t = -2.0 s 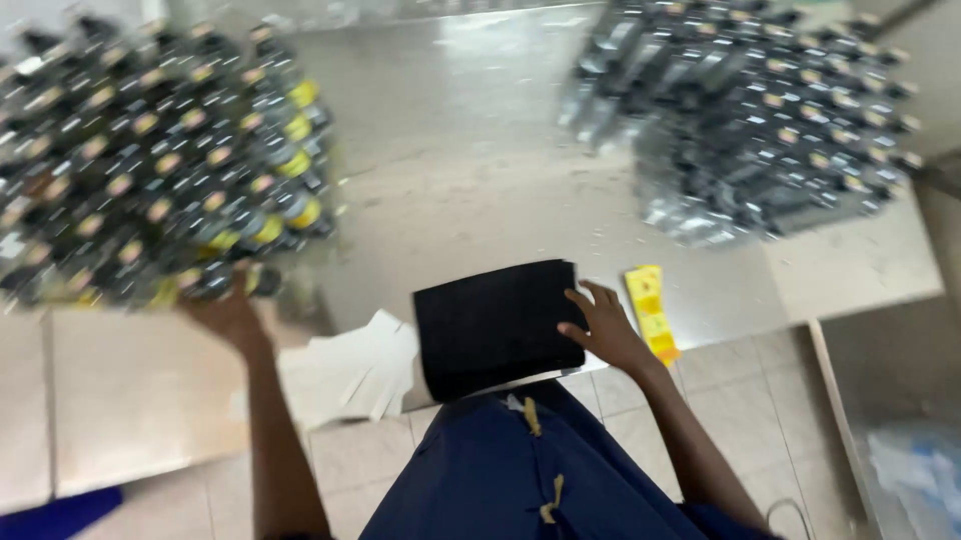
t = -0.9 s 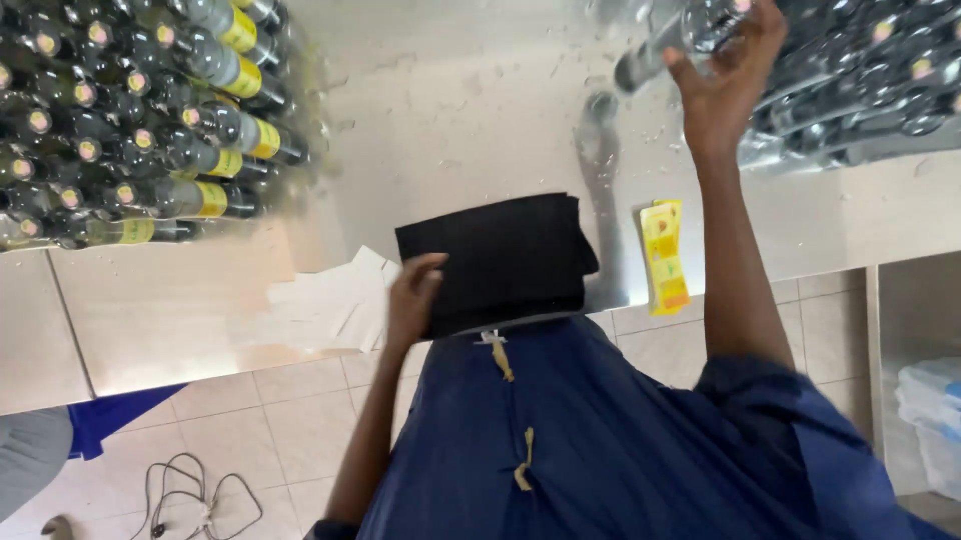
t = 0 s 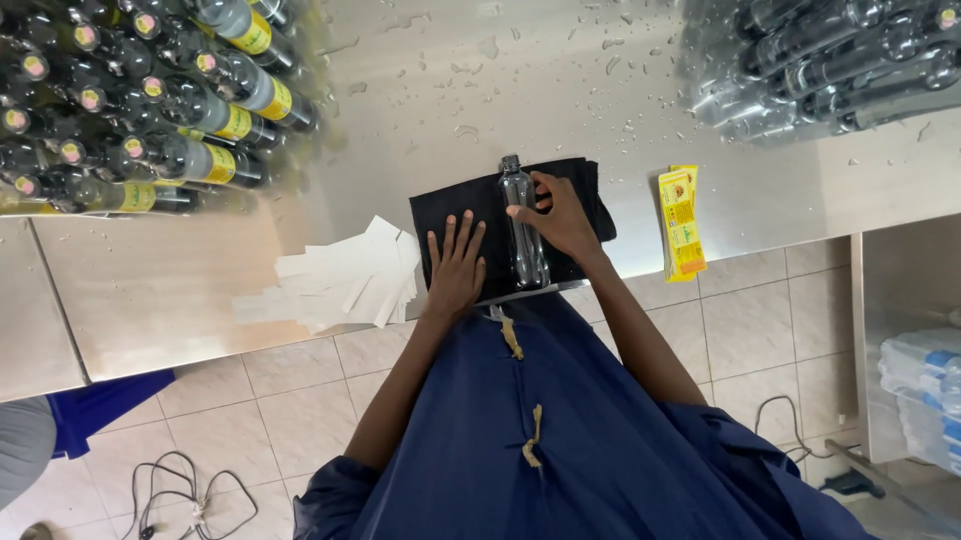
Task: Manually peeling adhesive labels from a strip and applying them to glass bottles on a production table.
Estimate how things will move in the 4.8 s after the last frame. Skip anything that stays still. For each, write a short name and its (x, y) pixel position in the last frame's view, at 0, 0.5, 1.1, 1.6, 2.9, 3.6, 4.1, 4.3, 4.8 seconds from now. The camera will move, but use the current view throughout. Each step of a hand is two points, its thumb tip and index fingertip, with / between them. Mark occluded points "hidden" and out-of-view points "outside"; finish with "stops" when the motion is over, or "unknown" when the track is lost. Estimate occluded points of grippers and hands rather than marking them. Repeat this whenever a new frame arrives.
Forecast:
black folded cloth: (506, 233) (503, 234) (519, 230) (527, 227) (500, 235) stops
yellow adhesive label: (682, 222) (682, 222) (682, 222) (682, 222) (678, 206) (591, 225) (587, 255) (569, 251) (546, 260)
white label backing paper: hidden hidden hidden hidden hidden (589, 225) (585, 255) (568, 250) (545, 259)
left hand: (482, 257)/(485, 222) (436, 250)/(434, 219) (505, 226)/(494, 221) (453, 232)/(451, 208) (504, 251)/(508, 222) (568, 230)/(563, 205) (566, 246)/(569, 222) (542, 238)/(549, 213) (527, 237)/(512, 195)
right hand: (512, 208)/(536, 178) (580, 208)/(594, 191) (547, 229)/(549, 213) (537, 248)/(530, 228) (685, 211)/(685, 206) (581, 235)/(591, 204) (584, 225)/(579, 227) (602, 223)/(595, 222) (576, 234)/(573, 216)

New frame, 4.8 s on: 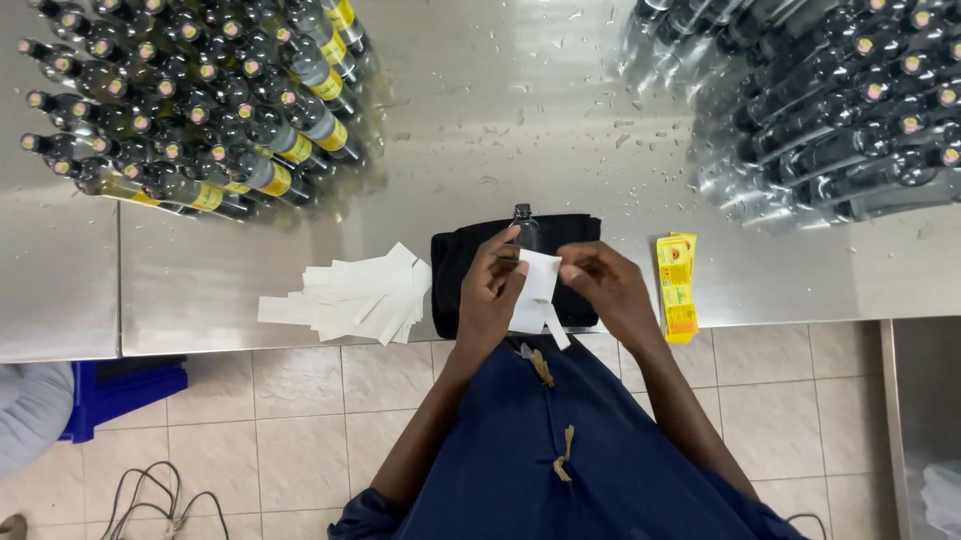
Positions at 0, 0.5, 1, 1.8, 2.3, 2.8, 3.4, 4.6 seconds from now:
yellow adhesive label: (535, 288) (540, 258) (508, 273) (356, 276) (452, 256) (578, 241) (532, 250) (535, 260)
white label backing paper: (535, 288) (542, 259) (451, 269) (344, 280) (412, 277) (346, 280) hidden hidden
left hand: (520, 265)/(511, 228) (511, 290)/(520, 269) (500, 286)/(505, 257) (318, 284)/(332, 274) (375, 274)/(393, 260) (354, 278)/(318, 271) (520, 296)/(505, 266) (512, 262)/(505, 271)
right hand: (563, 267)/(564, 254) (565, 258)/(563, 253) (500, 290)/(496, 282) (526, 263)/(522, 252) (469, 259)/(472, 259) (593, 252)/(596, 258) (513, 300)/(509, 276) (547, 259)/(553, 263)

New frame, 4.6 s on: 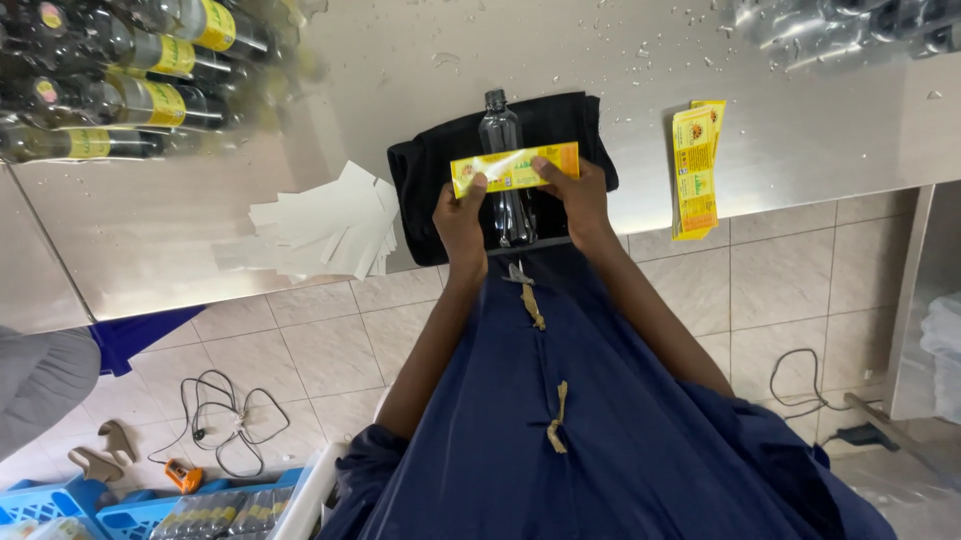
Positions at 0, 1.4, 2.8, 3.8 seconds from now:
clear empty bottle: (508, 168) (508, 168) (516, 171) (488, 168)
yellow adhesive label: (515, 170) (514, 169) (522, 186) (524, 194)
left hand: (486, 175)/(480, 185) (485, 178)/(476, 188) (492, 183)/(481, 191) (485, 193)/(469, 135)
right hand: (532, 162)/(540, 162) (531, 160)/(536, 163) (520, 225)/(527, 181) (501, 258)/(506, 215)

